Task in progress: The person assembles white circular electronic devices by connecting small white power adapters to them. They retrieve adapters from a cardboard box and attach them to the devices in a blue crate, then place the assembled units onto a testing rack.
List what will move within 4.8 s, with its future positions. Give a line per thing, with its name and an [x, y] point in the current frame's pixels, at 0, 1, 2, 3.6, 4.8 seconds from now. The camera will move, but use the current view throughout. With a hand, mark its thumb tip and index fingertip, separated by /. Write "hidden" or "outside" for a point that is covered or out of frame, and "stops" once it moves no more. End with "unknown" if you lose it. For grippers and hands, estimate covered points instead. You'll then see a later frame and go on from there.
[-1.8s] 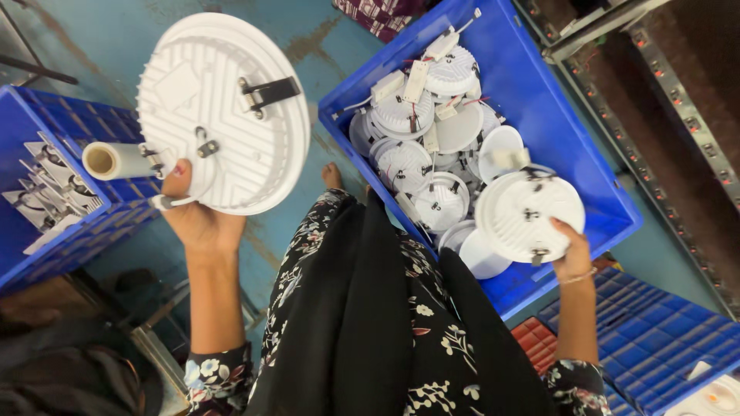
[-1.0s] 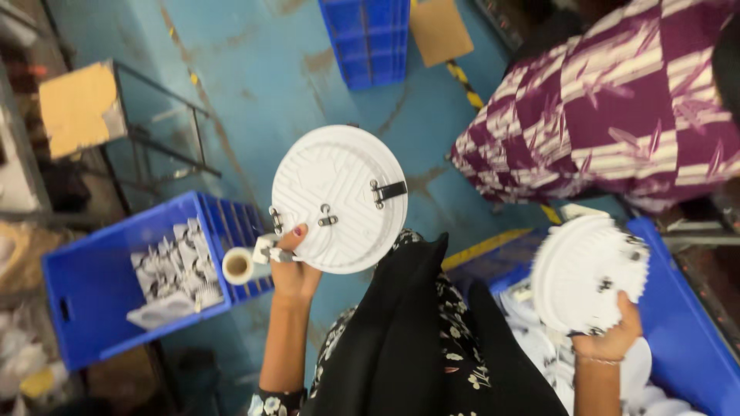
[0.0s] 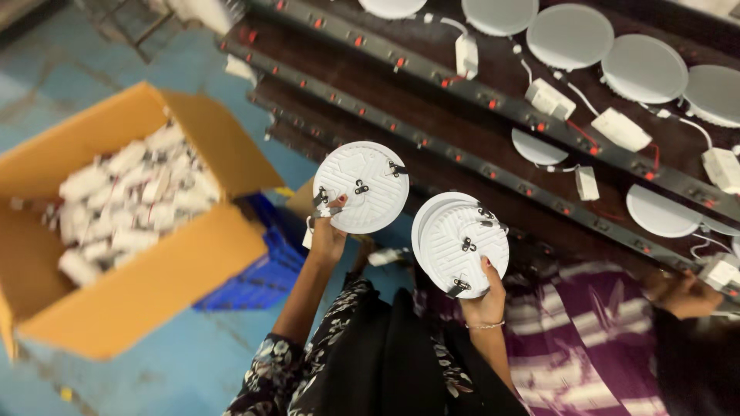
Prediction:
left hand: [343, 197]/[346, 184] [396, 43]/[401, 45] [407, 103]/[398, 97] [412, 78]/[431, 84] [442, 126]/[462, 121]
right hand: [486, 260]/[479, 244] [476, 70]/[468, 74] [674, 187]/[682, 186] [424, 93]/[430, 96] [481, 117]/[471, 123]

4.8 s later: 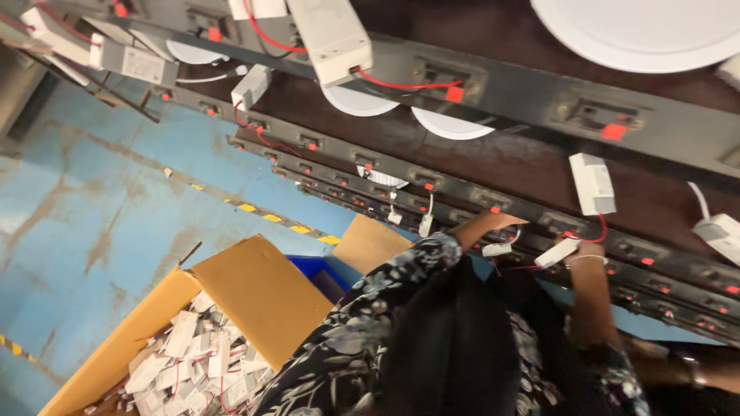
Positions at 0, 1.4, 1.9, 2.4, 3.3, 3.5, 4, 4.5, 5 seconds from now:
left hand: [535, 224]/[561, 214] [500, 189]/[516, 196] [491, 240]/[485, 236] outside outside outside outside outside outside
right hand: [588, 205]/[571, 210] [510, 274]/[512, 256] outside outside outside outside outside outside outside

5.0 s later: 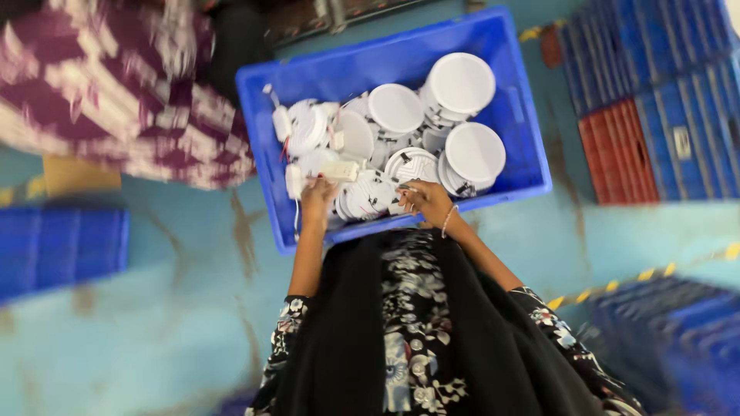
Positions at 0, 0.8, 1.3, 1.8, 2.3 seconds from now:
white round LED panel light: [475, 153] [474, 152] [480, 125] [457, 111] [463, 115]
left hand: [324, 156]/[325, 155] [337, 211]/[345, 202] [345, 177]/[348, 172] [436, 119]/[442, 119] [437, 121]/[444, 117]
right hand: [394, 185]/[385, 185] [444, 174]/[452, 127] [498, 103]/[494, 104] [528, 111]/[510, 107] [530, 151]/[513, 148]

